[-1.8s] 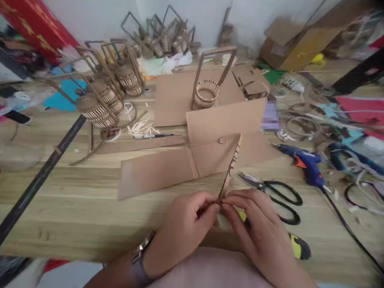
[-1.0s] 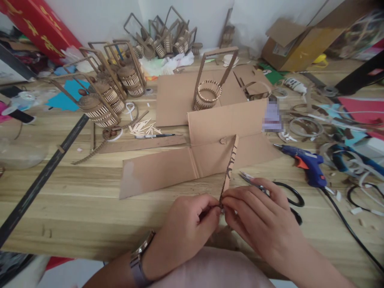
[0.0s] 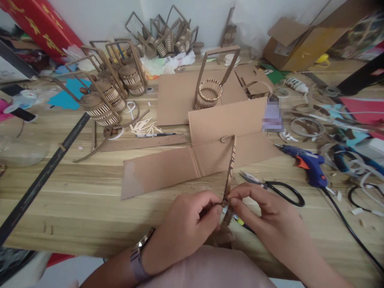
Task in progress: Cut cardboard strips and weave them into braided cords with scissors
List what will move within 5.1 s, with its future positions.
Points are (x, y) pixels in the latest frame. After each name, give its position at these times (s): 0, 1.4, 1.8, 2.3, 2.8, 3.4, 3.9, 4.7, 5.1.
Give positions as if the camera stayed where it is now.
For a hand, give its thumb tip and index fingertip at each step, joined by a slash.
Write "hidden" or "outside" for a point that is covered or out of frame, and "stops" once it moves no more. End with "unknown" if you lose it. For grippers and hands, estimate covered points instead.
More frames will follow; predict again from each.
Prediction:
corrugated cardboard strip: (226, 197) (220, 196) (221, 198) (224, 198) (208, 186) (203, 185) (206, 186) (208, 185) (209, 186)
black-handled scissors: (271, 189) (271, 189) (271, 189) (271, 189) (269, 192) (271, 196) (245, 216) stops
left hand: (218, 208)/(225, 217) (217, 201)/(221, 212) (217, 204)/(223, 216) (219, 203)/(221, 217) (208, 186)/(204, 201) (204, 182)/(202, 197) (211, 182)/(204, 199) stops
right hand: (232, 194)/(231, 205) (227, 204)/(222, 207) (227, 205)/(225, 210) (233, 204)/(231, 207) (269, 193)/(266, 181) (275, 202)/(268, 188) (249, 225)/(235, 195) stops

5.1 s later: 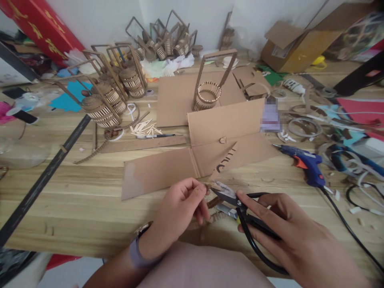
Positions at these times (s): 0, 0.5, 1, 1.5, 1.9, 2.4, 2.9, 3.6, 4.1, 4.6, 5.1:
corrugated cardboard strip: (208, 186) (210, 188) (211, 189) (211, 186) (213, 189) (221, 196) (219, 193) (222, 197) (223, 198) (219, 196) (222, 196)
black-handled scissors: (246, 213) (243, 221) (248, 227) (265, 213) (260, 192) (260, 186) stops
left hand: (211, 183)/(204, 200) (207, 191)/(211, 204) (209, 192)/(209, 211) (207, 192)/(207, 208) (209, 196)/(208, 214) (216, 206)/(221, 214) (216, 206)/(218, 219) (213, 207)/(217, 218) (220, 209)/(222, 216) (215, 205)/(217, 215) (215, 205)/(215, 219)
right hand: (251, 225)/(235, 195) (247, 228)/(229, 200) (241, 235)/(225, 208) (258, 220)/(244, 196) (261, 194)/(255, 179) (227, 204)/(223, 201) (227, 204)/(220, 207) (223, 207)/(225, 207) (232, 209)/(232, 220) (230, 212)/(229, 224) (230, 210)/(231, 219)

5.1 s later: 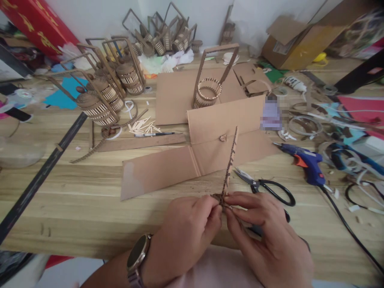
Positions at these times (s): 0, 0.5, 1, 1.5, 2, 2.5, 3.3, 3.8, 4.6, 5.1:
left hand: (215, 206)/(215, 219) (219, 206)/(221, 219) (221, 207)/(224, 215) (226, 212)/(225, 215) (217, 209)/(222, 223) (221, 211)/(226, 219) (216, 207)/(220, 218) (217, 209)/(224, 220) (219, 209)/(224, 222) (220, 204)/(220, 218)
right hand: (231, 210)/(232, 220) (233, 209)/(239, 220) (231, 208)/(226, 204) (230, 206)/(227, 206) (231, 207)/(225, 211) (229, 206)/(225, 206) (229, 205)/(224, 206) (229, 207)/(223, 202) (233, 205)/(229, 208) (230, 206)/(222, 202)

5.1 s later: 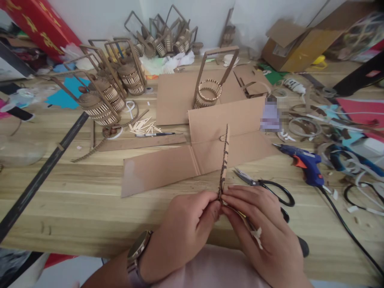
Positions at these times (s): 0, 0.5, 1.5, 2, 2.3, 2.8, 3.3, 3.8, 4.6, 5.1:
corrugated cardboard strip: (220, 194) (223, 198) (219, 193) (221, 199) (219, 195) (220, 195) (219, 193) (221, 195) (198, 187) (199, 187)
black-handled scissors: (262, 185) (262, 185) (262, 185) (262, 185) (262, 185) (262, 185) (262, 185) (262, 185) (260, 192) (271, 189)
left hand: (220, 203)/(220, 217) (217, 207)/(224, 219) (215, 203)/(219, 214) (218, 207)/(224, 214) (218, 203)/(225, 206) (214, 204)/(222, 212) (218, 198)/(226, 207) (217, 203)/(223, 215) (200, 180)/(201, 193) (203, 182)/(203, 197)
right hand: (230, 205)/(222, 200) (234, 204)/(226, 209) (229, 212)/(216, 204) (236, 204)/(226, 205) (229, 208)/(221, 207) (232, 208)/(222, 206) (226, 207)/(221, 204) (232, 206)/(228, 205) (259, 194)/(258, 187) (270, 192)/(270, 177)

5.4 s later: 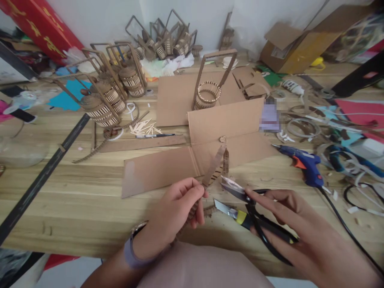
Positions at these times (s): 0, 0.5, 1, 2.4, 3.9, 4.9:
corrugated cardboard strip: (203, 189) (205, 189) (206, 189) (209, 189) (221, 202) (218, 200)
black-handled scissors: (255, 206) (247, 218) (247, 220) (274, 200) (271, 194) (271, 194)
left hand: (209, 185)/(206, 200) (208, 188)/(205, 201) (207, 188)/(205, 201) (210, 193)/(209, 204) (222, 213)/(226, 225) (211, 207)/(217, 219)
right hand: (258, 222)/(244, 190) (251, 228)/(235, 197) (250, 232)/(233, 203) (273, 203)/(263, 183) (230, 212)/(226, 218) (227, 211)/(222, 217)

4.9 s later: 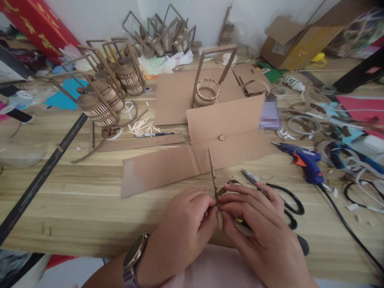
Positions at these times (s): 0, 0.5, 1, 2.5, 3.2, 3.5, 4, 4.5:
corrugated cardboard strip: (217, 199) (219, 203) (217, 199) (191, 190) (194, 191) (196, 190) stops
black-handled scissors: (270, 193) (270, 193) (270, 193) (266, 195) (242, 214) stops
left hand: (210, 207)/(217, 218) (212, 210)/(218, 221) (212, 205)/(220, 210) (197, 180)/(197, 195) (201, 183)/(199, 196) (203, 181)/(200, 196) (203, 184)/(199, 198) (204, 185)/(200, 198)
right hand: (226, 210)/(222, 216) (227, 209)/(227, 212) (228, 212)/(224, 219) (267, 200)/(265, 188) (246, 222)/(228, 192) (246, 221)/(226, 192) (247, 224)/(226, 194) (246, 225)/(225, 197)

